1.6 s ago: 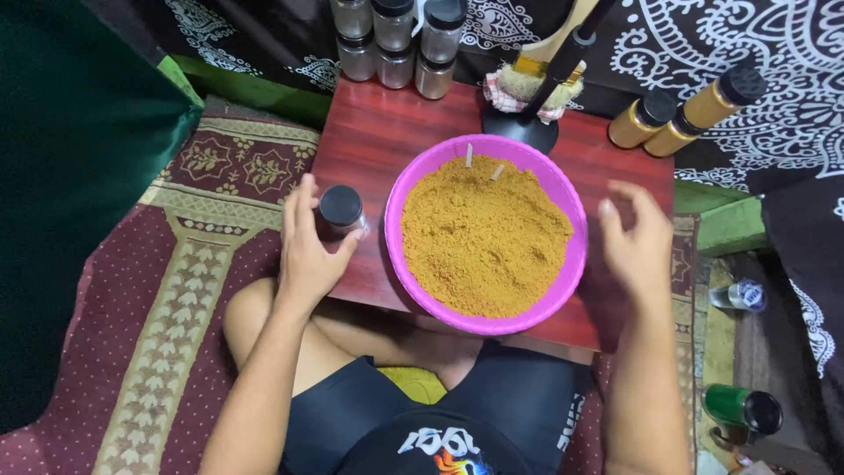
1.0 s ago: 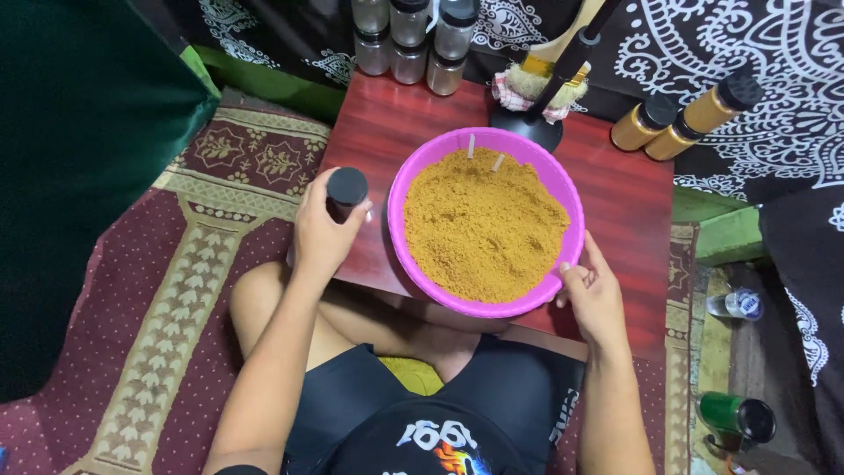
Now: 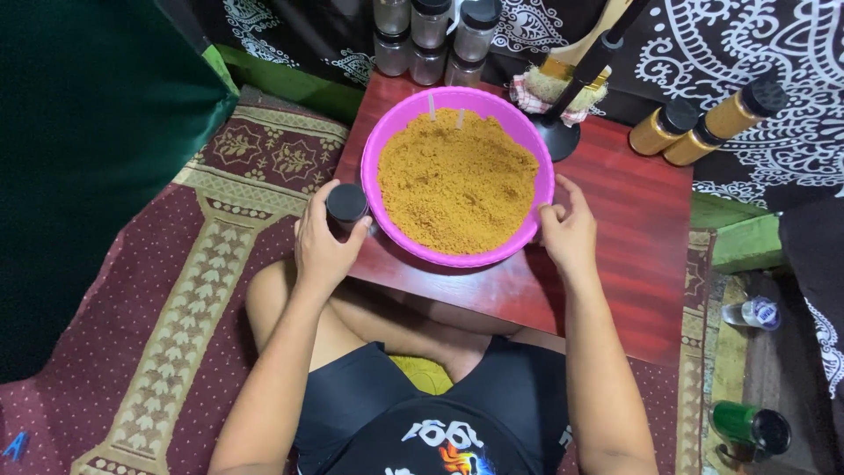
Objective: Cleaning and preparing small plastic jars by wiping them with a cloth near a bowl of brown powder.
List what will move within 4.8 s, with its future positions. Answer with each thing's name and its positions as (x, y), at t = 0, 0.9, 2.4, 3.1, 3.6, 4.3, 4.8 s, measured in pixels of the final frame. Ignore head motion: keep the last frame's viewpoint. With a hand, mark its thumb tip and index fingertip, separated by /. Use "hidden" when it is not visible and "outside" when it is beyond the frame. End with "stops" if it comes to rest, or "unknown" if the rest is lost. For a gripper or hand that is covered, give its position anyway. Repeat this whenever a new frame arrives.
clear plastic jar: (350, 219) (452, 311) (441, 289) (356, 225) stops
black jar lid: (347, 203) (481, 291) (560, 330) (545, 303) (428, 291) (438, 298) (440, 298)
left hand: (368, 222)/(337, 182) (480, 341)/(457, 279) (428, 316)/(448, 259) (391, 253)/(318, 198) (408, 293)/(431, 248) (447, 332)/(443, 277) (449, 330)/(444, 278)
right hand: (546, 208)/(555, 182) (468, 296)/(466, 280) (527, 342)/(585, 343) (520, 321)/(560, 315) (432, 335)/(446, 281) (466, 57)/(462, 24) unknown

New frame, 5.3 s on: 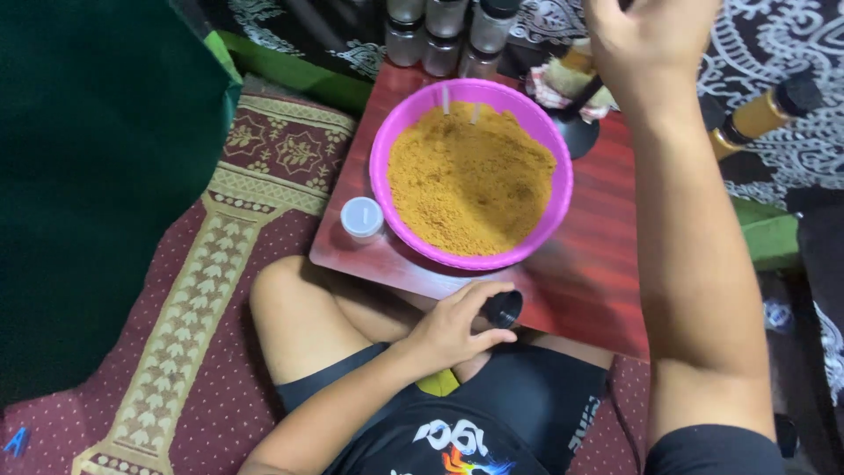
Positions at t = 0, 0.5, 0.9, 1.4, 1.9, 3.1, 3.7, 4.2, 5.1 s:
black jar lid: (502, 309) (612, 294) stops
white wiping cloth: hidden (708, 180) (667, 218) (665, 219) (670, 216) (675, 216) (670, 222) (669, 219) (680, 219)
left hand: (513, 339)/(513, 284) (611, 318)/(615, 275) (654, 244)/(647, 217) (651, 210)/(649, 180) (656, 200)/(650, 205) (644, 204)/(651, 198) (638, 198)/(656, 198) (652, 210)/(658, 188) (667, 218)/(678, 195)
right hand: outside (771, 197)/(760, 178) (708, 216)/(693, 216) (685, 222)/(688, 213) (700, 215)/(694, 210) (687, 222)/(693, 211) (690, 222)/(692, 217) (701, 223)/(697, 213) (675, 224)/(679, 214)

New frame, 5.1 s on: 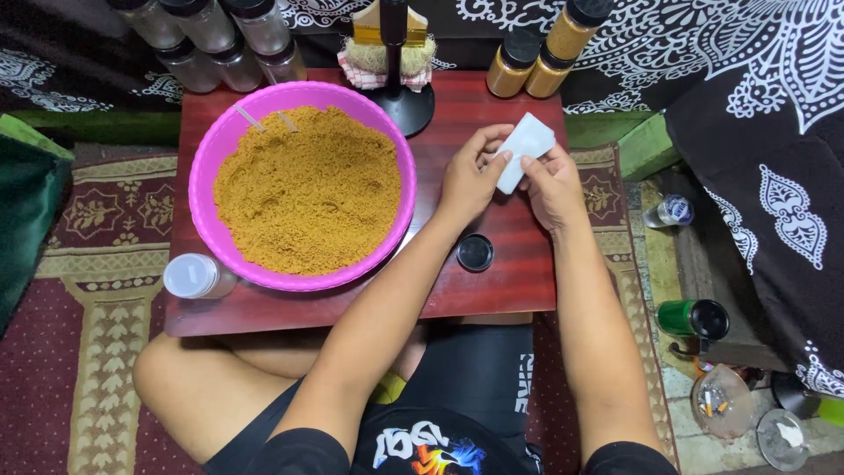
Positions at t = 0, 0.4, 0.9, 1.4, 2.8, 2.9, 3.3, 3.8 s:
black jar lid: (475, 252) (475, 252) (475, 252) (475, 252) (475, 252) (475, 252) (475, 252) (468, 282)
white wiping cloth: (524, 150) (525, 151) (515, 163) (509, 166) (546, 149) (542, 150) (544, 153) (478, 281)
left hand: (510, 155)/(512, 129) (507, 160)/(505, 147) (495, 153)/(508, 143) (490, 141)/(496, 135) (505, 158)/(507, 154) (515, 156)/(520, 150) (486, 280)/(462, 219) (482, 307)/(477, 254)
right hand: (522, 157)/(526, 145) (530, 149)/(533, 148) (527, 156)/(527, 155) (522, 162)/(518, 164) (550, 141)/(556, 139) (542, 143)/(550, 139) (540, 151)/(547, 142) (484, 280)/(471, 274)

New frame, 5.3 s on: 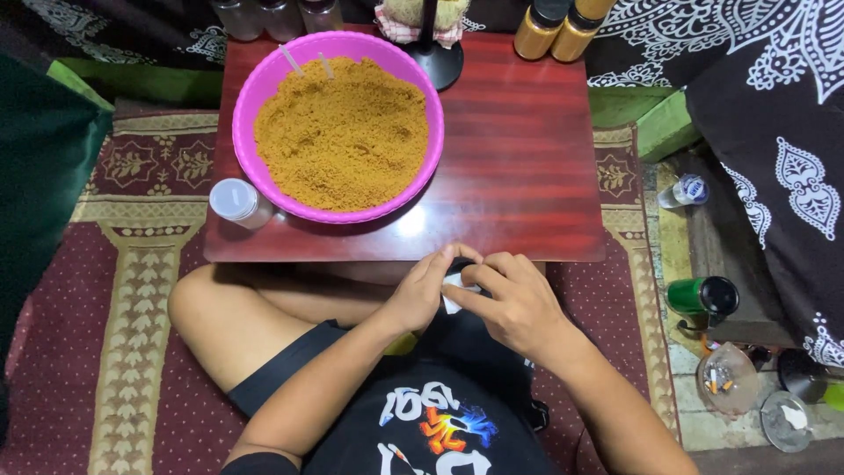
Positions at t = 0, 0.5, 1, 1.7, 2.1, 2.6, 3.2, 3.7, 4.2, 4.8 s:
black jar lid: (458, 269) (464, 267) (462, 237) (452, 245) (468, 239) (480, 247) (470, 261) (473, 245) (472, 260) (498, 240)
white wiping cloth: (455, 293) (470, 276) (466, 266) (460, 263) (482, 260) (492, 253) (487, 254) (477, 266) (485, 257) (536, 251)
left hand: (449, 243)/(486, 260) (458, 240)/(474, 262) (454, 240)/(478, 220) (447, 243)/(473, 226) (475, 259)/(474, 216) (491, 272)/(487, 222) (468, 243)/(484, 253) (467, 229)/(487, 241) (469, 239)/(483, 252) (501, 255)/(504, 218)
right hand: (464, 281)/(446, 290) (480, 268)/(462, 270) (463, 268)/(450, 267) (470, 255)/(449, 241) (480, 265)/(467, 259) (493, 249)/(483, 239) (506, 253)/(478, 250) (486, 263)/(469, 259) (502, 247)/(480, 243) (535, 252)/(524, 246)

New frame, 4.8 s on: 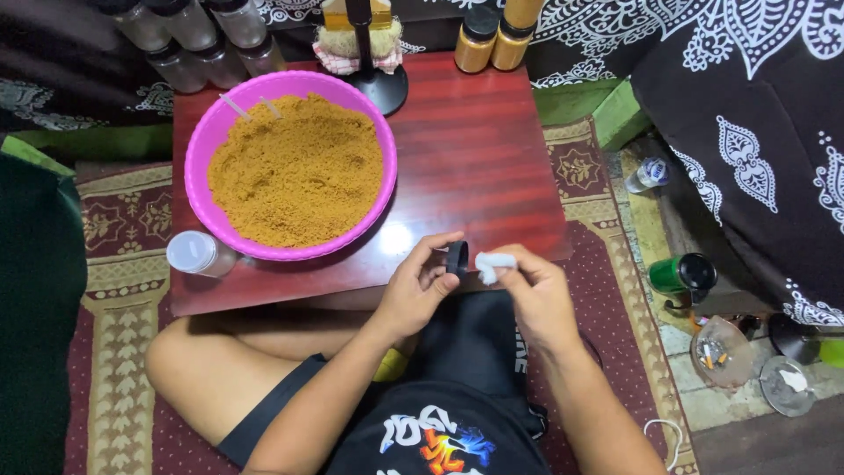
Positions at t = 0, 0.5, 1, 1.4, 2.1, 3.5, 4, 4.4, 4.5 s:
black jar lid: (456, 259) (459, 265) (454, 272) (460, 256) (463, 262) (444, 235) (452, 243) stops
white wiping cloth: (493, 265) (473, 268) (465, 275) (466, 274) (479, 258) (465, 236) (458, 247) (461, 257) (463, 258)
left hand: (459, 274)/(460, 236) (462, 279)/(468, 241) (443, 254)/(469, 251) (453, 252)/(469, 237) (468, 276)/(473, 236) (433, 226)/(455, 214) (451, 254)/(455, 223) (449, 255)/(451, 217) (454, 261)/(454, 219)
right hand: (492, 267)/(481, 262) (473, 272)/(463, 263) (476, 276)/(461, 270) (480, 270)/(460, 268) (473, 254)/(467, 247) (479, 234)/(463, 226) (468, 240)/(457, 232) (463, 262)/(456, 266) (465, 261)/(458, 264)

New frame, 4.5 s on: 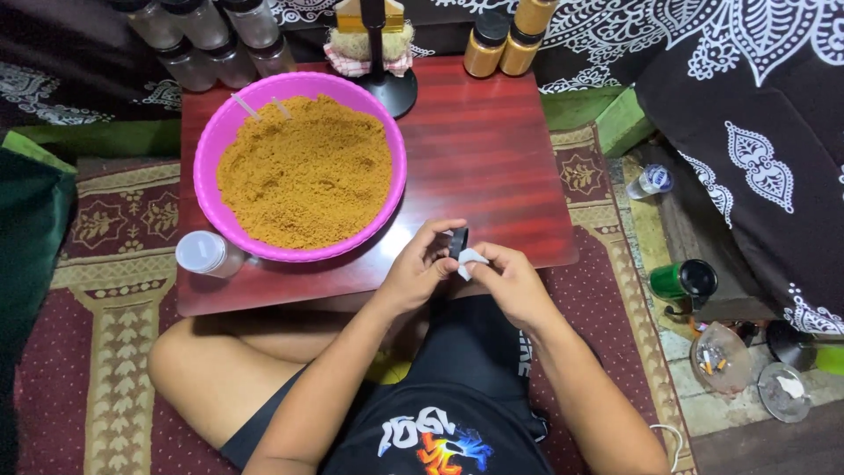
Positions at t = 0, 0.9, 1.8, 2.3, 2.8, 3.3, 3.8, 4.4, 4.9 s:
black jar lid: (458, 244) (463, 258) (450, 252) (451, 245) (452, 245) (453, 243) (447, 255) (449, 238) (444, 233)
white wiping cloth: (470, 261) (473, 255) (467, 253) (469, 244) (470, 247) (474, 247) (459, 243) (469, 237) (467, 239)
left hand: (461, 264)/(462, 221) (469, 278)/(471, 235) (455, 256)/(465, 241) (456, 252)/(461, 251) (455, 255)/(459, 250) (461, 250)/(462, 246) (462, 264)/(468, 248) (450, 241)/(449, 239) (451, 234)/(450, 235)
right hand: (472, 264)/(465, 267) (486, 250)/(463, 244) (472, 243)/(459, 236) (468, 239)/(461, 229) (473, 246)/(466, 232) (472, 256)/(471, 234) (461, 251)/(456, 230) (468, 246)/(465, 225) (464, 249)/(463, 227)

